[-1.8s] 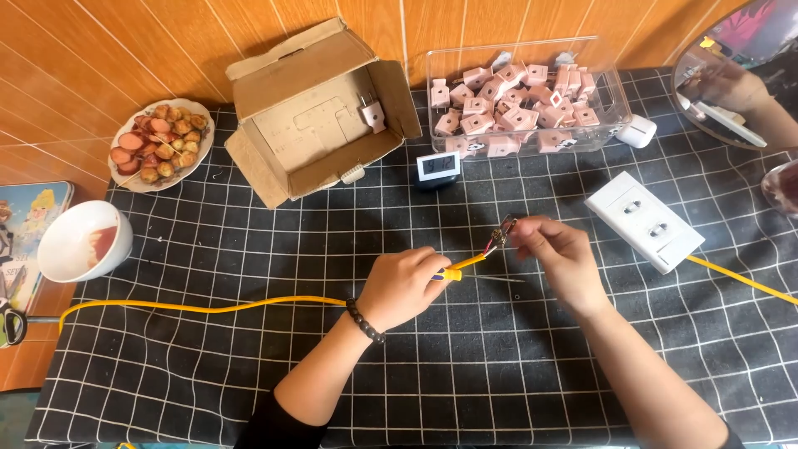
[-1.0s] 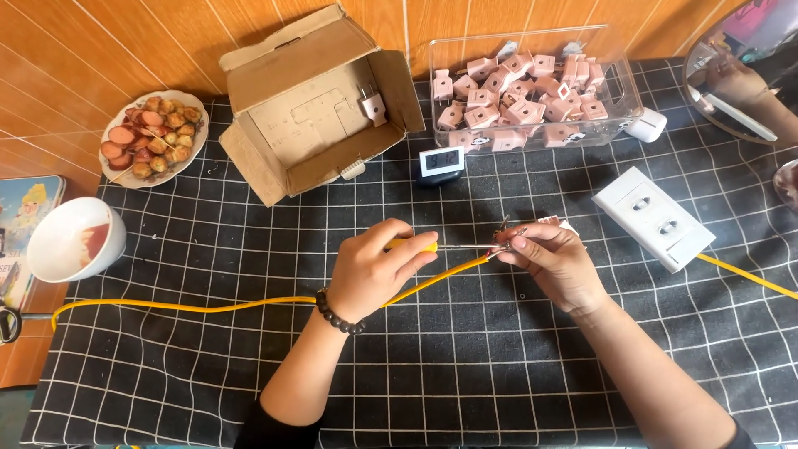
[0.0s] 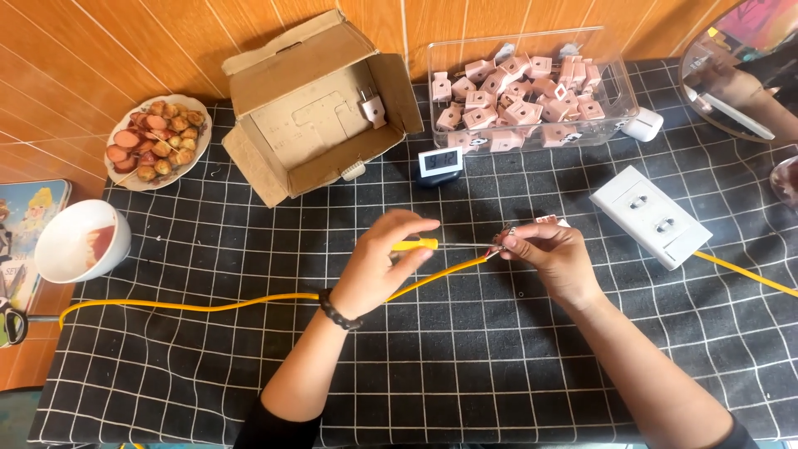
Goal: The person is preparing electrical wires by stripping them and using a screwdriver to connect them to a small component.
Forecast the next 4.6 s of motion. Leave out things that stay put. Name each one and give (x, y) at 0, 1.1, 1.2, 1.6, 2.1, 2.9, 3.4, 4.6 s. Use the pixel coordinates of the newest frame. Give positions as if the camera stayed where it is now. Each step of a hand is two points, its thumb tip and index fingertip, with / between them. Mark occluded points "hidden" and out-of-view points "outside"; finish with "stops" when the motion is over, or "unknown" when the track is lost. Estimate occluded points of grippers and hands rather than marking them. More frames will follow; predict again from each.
yellow-handled screwdriver: (433, 244) (447, 278) (446, 275) (444, 271) (448, 288) (425, 243) (422, 250) (432, 251)
metal plug prong: (507, 237) (505, 229) (503, 233) (503, 254) hidden hidden hidden hidden
metal plug prong: (511, 231) (500, 226) (499, 219) (494, 212) (499, 237) (499, 241) stops
left hand: (430, 246)/(439, 228) (435, 276)/(441, 258) (434, 272)/(440, 255) (433, 269)/(440, 249) (439, 280)/(444, 265) (422, 248)/(430, 236) (416, 243)/(419, 234) (423, 253)/(427, 237)
right hand: (507, 239)/(506, 236) (508, 230)/(510, 226) (507, 231)/(510, 228) (506, 248)/(508, 248) (511, 230)/(500, 220) (503, 242)/(495, 239) (495, 247)/(493, 243) (506, 238)/(507, 234)

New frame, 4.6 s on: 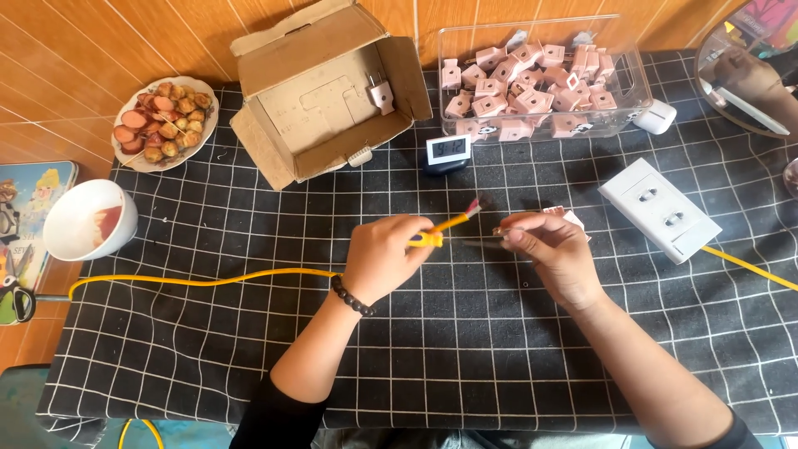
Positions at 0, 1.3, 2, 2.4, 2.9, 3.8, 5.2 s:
yellow-handled screwdriver: (438, 239) (454, 291) (452, 290) (446, 286) (448, 290) (435, 249) (457, 242)
metal plug prong: (501, 232) (480, 273) (479, 271) (479, 261) (479, 270) (486, 247) (522, 213)
pink plug shell half: (554, 212) (554, 212) (563, 237) (508, 253) (491, 275) (504, 251) (536, 228)
left hand: (429, 242)/(433, 225) (452, 272)/(473, 269) (452, 274)/(471, 268) (458, 263)/(473, 257) (462, 273)/(476, 270) (455, 252)/(441, 220) (452, 252)/(465, 245)
right hand: (513, 229)/(514, 224) (532, 230)/(543, 208) (556, 247)/(580, 222) (521, 231)/(498, 261) (475, 287)/(485, 306) (495, 252)/(483, 271) (518, 226)/(524, 211)

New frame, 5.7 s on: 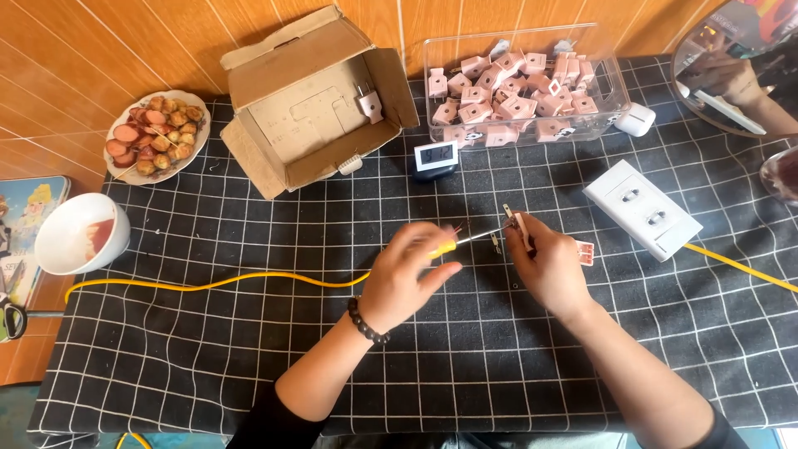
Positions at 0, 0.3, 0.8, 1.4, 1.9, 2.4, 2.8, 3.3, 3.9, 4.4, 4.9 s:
yellow-handled screwdriver: (450, 246) (452, 245) (449, 245) (437, 247) (433, 239) (439, 232) (439, 232) (439, 232) (439, 232) (439, 232) (428, 243)
metal plug prong: (496, 243) (496, 243) (496, 243) (496, 243) (478, 254) (476, 258) (473, 261) (470, 266) (464, 260) (465, 265) (481, 238)
metal plug prong: (509, 215) (512, 212) (510, 212) (520, 208) (496, 224) (513, 211) (510, 212) (497, 221) (470, 248) (469, 256) (492, 229)
pink plug shell half: (522, 229) (526, 227) (524, 227) (522, 223) (501, 241) (517, 227) (512, 229) (500, 237) (479, 265) (478, 274) (493, 247)
left hand: (447, 253)/(452, 239) (444, 251)/(454, 241) (443, 252)/(456, 244) (435, 255)/(437, 240) (427, 248)/(430, 235) (453, 275)/(470, 268) (452, 272)/(464, 269) (454, 262)/(461, 256) (453, 261)/(461, 255) (452, 263)/(460, 259) (432, 245)/(439, 234)
right hand: (507, 229)/(510, 215) (507, 228)/(510, 215) (508, 228)/(510, 219) (515, 213)/(504, 221) (491, 236)/(482, 247) (507, 217)/(490, 232) (508, 222)/(493, 236) (495, 227)/(492, 255) (478, 251)/(474, 280) (472, 266)/(476, 295) (490, 240)/(480, 261)

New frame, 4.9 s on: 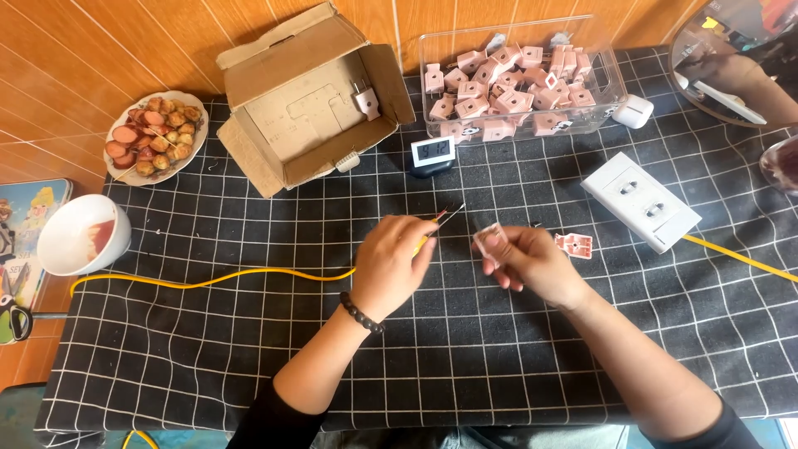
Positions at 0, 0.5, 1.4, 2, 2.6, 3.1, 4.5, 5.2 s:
yellow-handled screwdriver: (426, 238) (427, 242) (444, 247) (450, 248) (453, 241) (457, 241) (436, 244) (434, 243)
metal plug prong: (479, 232) (510, 207) (512, 204) (504, 206) (507, 204) (504, 205) (551, 223) (488, 233)
metal plug prong: (491, 223) (522, 203) (524, 203) (512, 204) (515, 203) (510, 204) (557, 217) (496, 227)
pink plug shell half: (493, 242) (517, 218) (520, 217) (518, 220) (522, 219) (518, 220) (570, 228) (502, 243)
pink plug shell half: (575, 246) (575, 246) (575, 246) (575, 246) (575, 246) (575, 246) (573, 247) (479, 255)
left hand: (431, 240)/(438, 230) (420, 250)/(421, 235) (443, 257)/(436, 244) (444, 251)/(455, 253) (449, 254)/(454, 241) (453, 253)/(458, 237) (426, 250)/(428, 242) (468, 282)/(480, 259)
right hand: (489, 234)/(480, 256) (516, 214)/(501, 226) (508, 214)/(502, 235) (499, 222)/(514, 244) (499, 219)/(513, 247) (495, 223)/(507, 249) (561, 228)/(570, 235) (498, 241)/(486, 251)

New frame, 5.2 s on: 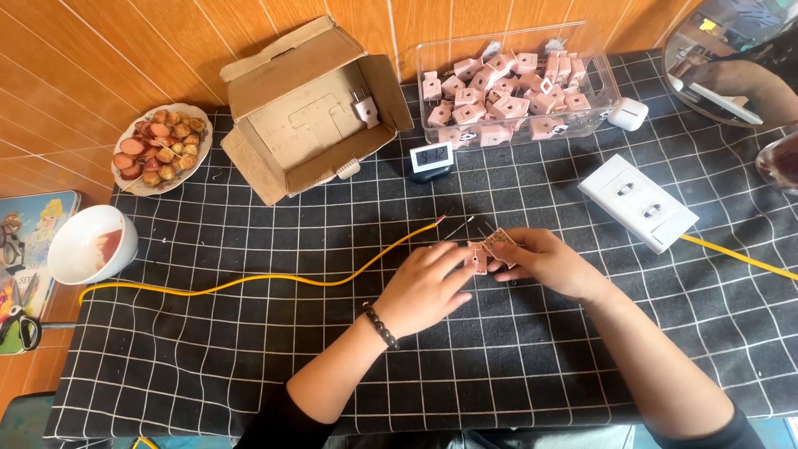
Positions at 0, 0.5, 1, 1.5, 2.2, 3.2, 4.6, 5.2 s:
metal plug prong: (486, 236) (507, 210) (501, 213) (462, 250) (477, 240) hidden hidden hidden
metal plug prong: (495, 229) (517, 205) (512, 209) (472, 246) (487, 238) hidden hidden hidden
pink plug shell half: (501, 246) (518, 221) (513, 224) (474, 259) (484, 250) (541, 210) (490, 238) (471, 252)
pink plug shell half: (478, 258) (470, 270) (470, 276) (453, 258) (454, 247) (535, 205) (485, 236) (463, 251)
small dark screw: (485, 249) (485, 249) (485, 249) (485, 249) (485, 249) (485, 249) hidden (462, 257)
left hand: (468, 285)/(479, 262) (462, 281)/(466, 276) (469, 290)/(481, 269) (445, 248)/(450, 232) (463, 265)/(454, 227) (469, 273)/(475, 246) (456, 276)/(470, 272) (461, 265)/(457, 253)
right hand: (497, 244)/(485, 253) (513, 216)/(501, 229) (509, 218)/(495, 233) (472, 261)/(455, 264) (477, 248)/(464, 251) (532, 215)/(520, 210) (483, 244)/(484, 239) (462, 274)/(461, 248)

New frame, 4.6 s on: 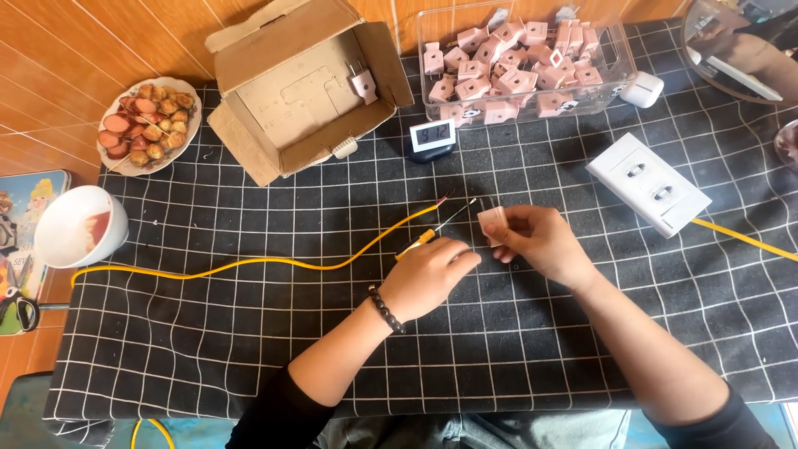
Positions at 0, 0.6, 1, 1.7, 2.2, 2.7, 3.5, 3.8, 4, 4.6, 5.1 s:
yellow-handled screwdriver: (429, 234) (429, 234) (429, 234) (429, 234) (429, 234) (429, 234) (429, 234) (428, 238) (431, 240) (440, 226) (445, 245)
pink plug shell half: (495, 223) (476, 237) (467, 242) (452, 237) (473, 254) (472, 252) (466, 245) (505, 210) (528, 193) (529, 190) (518, 197)
pink plug shell half: (490, 221) (468, 236) (461, 240) (447, 232) (466, 251) (464, 249) (463, 242) (503, 206) (527, 191) (527, 187) (517, 194)
tiny metal nut: hidden hidden hidden (511, 257) (487, 245) hidden hidden hidden hidden hidden hidden
left hand: (460, 262)/(474, 258) (465, 250)/(462, 238) (469, 252)/(463, 223) (458, 242)/(451, 216) (474, 263)/(472, 235) (472, 261)/(470, 232) (469, 254)/(461, 229) (439, 239)/(432, 218) (424, 252)/(423, 232) (442, 238)/(436, 219) (453, 260)/(442, 239)
right hand: (487, 229)/(488, 224) (466, 260)/(465, 233) (467, 264)/(462, 216) (513, 260)/(511, 256) (486, 242)/(488, 232) (478, 241)/(468, 232) (466, 269)/(465, 232) (503, 230)/(505, 202) (521, 211)/(527, 183) (525, 205)/(530, 182) (514, 215)/(523, 188)

